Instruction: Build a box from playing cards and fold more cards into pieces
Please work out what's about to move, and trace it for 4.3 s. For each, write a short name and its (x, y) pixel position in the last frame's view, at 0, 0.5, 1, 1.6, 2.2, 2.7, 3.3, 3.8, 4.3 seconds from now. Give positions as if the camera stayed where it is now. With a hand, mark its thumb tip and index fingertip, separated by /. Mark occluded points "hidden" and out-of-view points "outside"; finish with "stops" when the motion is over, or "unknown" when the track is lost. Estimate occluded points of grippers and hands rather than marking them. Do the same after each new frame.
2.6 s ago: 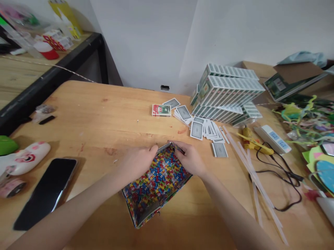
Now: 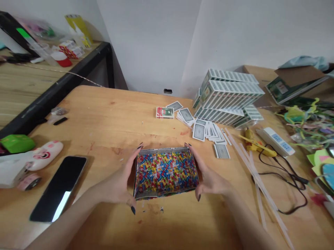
colorful patterned playing-card box: (166, 172) (165, 170) (166, 167) (167, 167) (168, 170) (176, 144) (172, 158) stops
left hand: (138, 209)/(139, 149) (140, 194)/(139, 148) (131, 169)/(141, 142) (144, 146)/(149, 144) (144, 165)/(144, 165) (150, 158)/(144, 137) (135, 150)/(138, 139) (159, 149)/(155, 139) unknown
right hand: (197, 197)/(190, 147) (188, 193)/(191, 148) (204, 187)/(202, 146) (193, 154)/(189, 148) (197, 161)/(190, 161) (224, 152)/(213, 141) (207, 156)/(207, 145) (191, 148)/(189, 142) (198, 154)/(197, 142)

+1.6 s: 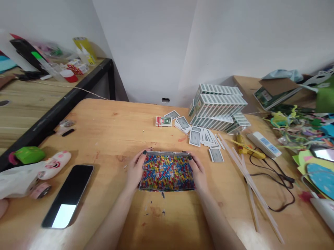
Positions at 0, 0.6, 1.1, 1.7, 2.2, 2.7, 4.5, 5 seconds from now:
colorful patterned playing-card box: (168, 172) (169, 174) (175, 150) (171, 163) (170, 164) (169, 164) (166, 158) (168, 161)
left hand: (146, 153)/(150, 151) (147, 171)/(147, 170) (152, 163)/(147, 144) (138, 157)/(141, 147) (159, 155)/(156, 146) unknown
right hand: (190, 159)/(187, 153) (194, 165)/(188, 165) (215, 156)/(206, 146) (203, 160)/(202, 150) (188, 153)/(187, 148) (195, 158)/(194, 148) (190, 153)/(191, 139) (185, 157)/(186, 144)

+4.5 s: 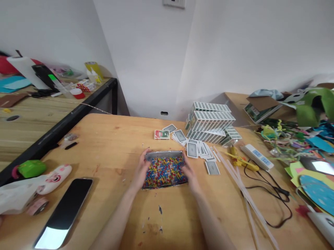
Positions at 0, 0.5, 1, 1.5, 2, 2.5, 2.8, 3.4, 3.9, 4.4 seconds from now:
colorful patterned playing-card box: (164, 170) (166, 173) (165, 177) (167, 178) (167, 183) (168, 183) (168, 183) (166, 191) stops
two of clubs playing card: (192, 150) (192, 150) (192, 150) (192, 150) (192, 149) (202, 149) (193, 150) (172, 155) (164, 154) (163, 153)
left hand: (151, 160)/(148, 148) (150, 159)/(152, 150) (149, 160)/(154, 157) (149, 163)/(151, 156) (150, 166)/(156, 162) (151, 166)/(156, 163) (150, 165)/(156, 163) (158, 156)/(160, 155) (161, 155)/(160, 158) (161, 155)/(160, 155)
right hand: (187, 165)/(188, 152) (183, 169)/(183, 156) (185, 162)/(181, 159) (192, 161)/(187, 159) (189, 154)/(194, 147) (206, 155)/(204, 152) (200, 154)/(199, 153) (180, 155)/(179, 155) (185, 151)/(186, 144) (190, 152)/(189, 146)

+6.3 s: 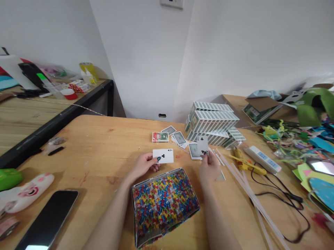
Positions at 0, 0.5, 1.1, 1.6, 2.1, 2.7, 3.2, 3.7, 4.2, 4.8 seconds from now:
two of clubs playing card: (163, 156) (161, 155) (168, 154) (169, 157) stops
two of clubs playing card: hidden (177, 153) (171, 161) (169, 158) stops
left hand: (160, 159)/(159, 159) (159, 156)/(159, 157) (163, 161)/(160, 167) (160, 158)/(163, 156) (161, 158)/(162, 163) (163, 160)/(160, 165) (161, 159)/(162, 160) stops

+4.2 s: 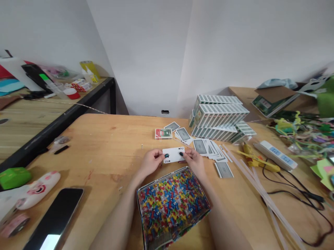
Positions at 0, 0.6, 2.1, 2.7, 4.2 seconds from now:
colorful patterned playing-card box: (173, 205) (173, 205) (173, 205) (173, 205) (164, 193)
two of clubs playing card: (173, 155) (173, 155) (172, 161) stops
two of clubs playing card: (173, 155) (173, 155) (175, 153) (173, 155) (149, 143)
left hand: (166, 156)/(164, 159) (166, 155)/(164, 158) (164, 158)/(166, 150) (172, 165)/(172, 150) (145, 145)/(145, 142)
right hand: (182, 153)/(185, 154) (181, 154)/(185, 152) (181, 154)/(181, 150) (177, 156)/(176, 153) (190, 169)/(181, 168)

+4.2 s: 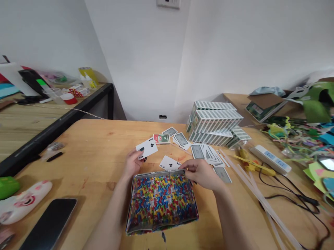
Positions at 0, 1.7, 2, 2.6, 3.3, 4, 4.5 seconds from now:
colorful patterned playing-card box: (163, 200) (154, 157) (162, 160) stops
two of clubs playing card: (170, 165) hidden (199, 149) (192, 148) (176, 152) (170, 177) (172, 206)
two of clubs playing card: (147, 149) (140, 146) (140, 141) (138, 140) (142, 142) (139, 146) (174, 184)
left hand: (143, 151)/(143, 148) (139, 149)/(139, 148) (141, 148)/(141, 144) (138, 148)/(139, 146) (139, 149)/(140, 147) (136, 155)/(137, 153) (169, 189)/(167, 198)

